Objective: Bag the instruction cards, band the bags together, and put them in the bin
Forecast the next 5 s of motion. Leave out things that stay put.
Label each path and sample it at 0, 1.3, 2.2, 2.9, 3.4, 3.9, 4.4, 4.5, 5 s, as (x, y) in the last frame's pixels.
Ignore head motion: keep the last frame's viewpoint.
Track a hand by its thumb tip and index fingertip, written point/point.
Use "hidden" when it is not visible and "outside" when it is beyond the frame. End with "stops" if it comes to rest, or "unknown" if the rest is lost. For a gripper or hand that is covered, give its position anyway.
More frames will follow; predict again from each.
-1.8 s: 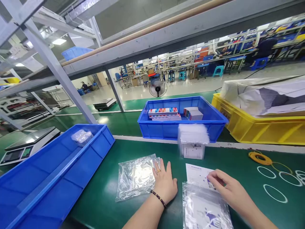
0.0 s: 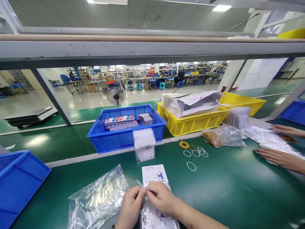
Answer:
white instruction card: (155, 176) (154, 175) (155, 175) (146, 174) (157, 184) (153, 219) (152, 220) (152, 221) (155, 222)
left hand: (145, 187)/(142, 201) (145, 191)/(138, 202) (146, 188)/(142, 180) (140, 185)/(141, 207) (150, 202)/(151, 204) (149, 194)/(146, 187) (147, 191)/(143, 196) (148, 192)/(145, 196) (149, 195)/(148, 191)
right hand: (148, 191)/(150, 201) (160, 174)/(156, 167) (157, 167)/(160, 170) (152, 173)/(150, 170) (157, 169)/(158, 170) (151, 197)/(157, 195) (149, 188)/(157, 193) (148, 190)/(156, 194) (155, 195)/(158, 200)

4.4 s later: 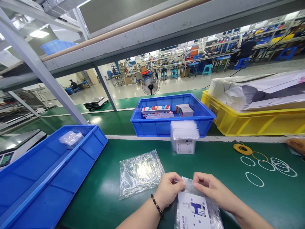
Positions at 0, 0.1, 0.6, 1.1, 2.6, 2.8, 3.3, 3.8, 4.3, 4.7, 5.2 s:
thin stack of bagged cards: (203, 218) (203, 218) (203, 218) (202, 217) outside outside (239, 194) (211, 149) (201, 135) hidden hidden
thick stack of bagged cards: (184, 137) (184, 137) (184, 137) (184, 137) (184, 137) (184, 137) (184, 137) (184, 137) (185, 129) (183, 137) (184, 137)
left hand: (188, 184)/(182, 186) (189, 185)/(184, 187) (188, 188)/(187, 183) (184, 190)/(184, 174) (197, 187)/(183, 163) (191, 184)/(186, 172) (198, 173)/(195, 170) (195, 147)/(190, 142) (181, 136)/(184, 126) unknown
right hand: (191, 181)/(200, 190) (190, 183)/(199, 190) (197, 191)/(201, 197) (201, 193)/(195, 185) unknown

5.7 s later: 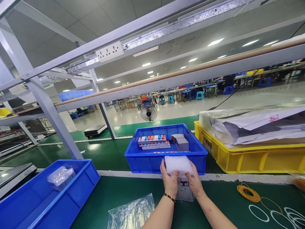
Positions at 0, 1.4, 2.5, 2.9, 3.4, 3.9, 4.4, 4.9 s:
bunch of yellow rubber bands: (248, 193) (246, 193) (237, 190) (234, 196) (235, 196) (239, 196) (234, 193) hidden
left hand: (176, 169)/(162, 160) (197, 205)/(197, 213) (196, 204)/(196, 208) (196, 205)/(196, 209) stops

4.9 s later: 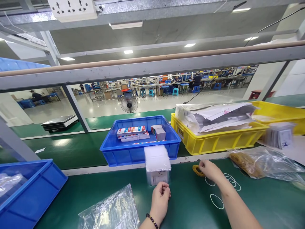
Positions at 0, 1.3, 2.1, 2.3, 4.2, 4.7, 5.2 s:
thick stack of bagged cards: (158, 165) (158, 165) (158, 165) (158, 165) (166, 210) (161, 208) (171, 204)
yellow rubber band: hidden (163, 187) (158, 162) (157, 158) (163, 201) (160, 200) (169, 196)
left hand: (170, 186)/(169, 188) (160, 179)/(162, 185) (140, 157)/(142, 165) (140, 153)/(146, 158) unknown

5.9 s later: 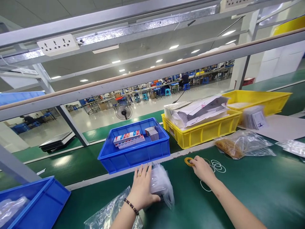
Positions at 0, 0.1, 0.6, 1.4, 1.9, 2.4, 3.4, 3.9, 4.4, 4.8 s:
thick stack of bagged cards: (160, 184) (159, 184) (152, 185) (152, 185) (152, 185) (152, 185) (156, 181) (147, 186) stops
yellow rubber band: (152, 186) (151, 185) (145, 184) (145, 184) (145, 184) (145, 180) (143, 184) stops
yellow rubber band: hidden hidden hidden (150, 227) (134, 218) (160, 208) (163, 208) (165, 208) (157, 211) (156, 213)
left hand: (158, 197)/(151, 166) (154, 191)/(150, 170) (153, 223)/(156, 209) (141, 224)/outside (136, 211)/(129, 224) (152, 204)/(153, 191) (163, 199)/(150, 169) (176, 227)/(161, 198) (165, 223)/(158, 227) (147, 213)/(154, 227)
right hand: (193, 164)/(189, 164) (193, 164)/(188, 165) (191, 158)/(191, 162) (153, 225)/(151, 217) (137, 219)/(144, 220) (156, 210)/(159, 219) (157, 160)/(156, 161) (160, 195)/(162, 203) (153, 200)/(158, 210) (155, 206)/(157, 211)

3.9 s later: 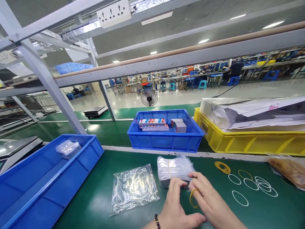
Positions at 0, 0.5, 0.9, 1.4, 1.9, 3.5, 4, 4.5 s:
thick stack of bagged cards: (175, 170) (175, 170) (175, 170) (175, 170) (175, 170) (174, 175) (185, 203) (187, 207)
yellow rubber band: (170, 169) (170, 169) (170, 169) (170, 169) (170, 169) (168, 173) (184, 198) (185, 202)
yellow rubber band: (193, 198) (184, 196) (183, 197) (189, 212) (177, 182) hidden hidden hidden
left hand: (206, 219)/(190, 188) (194, 210)/(182, 209) (175, 193)/(178, 206) (180, 208)/(168, 217) (153, 169)/(152, 181) (156, 160)/(167, 161) (183, 224)/(158, 181) (180, 196)/(170, 183)
right hand: (190, 185)/(189, 192) (182, 185)/(184, 196) (182, 192)/(182, 196) (199, 194)/(195, 197) (199, 168)/(197, 167) (186, 184)/(174, 160) (198, 221)/(188, 177) (189, 192)/(185, 184)

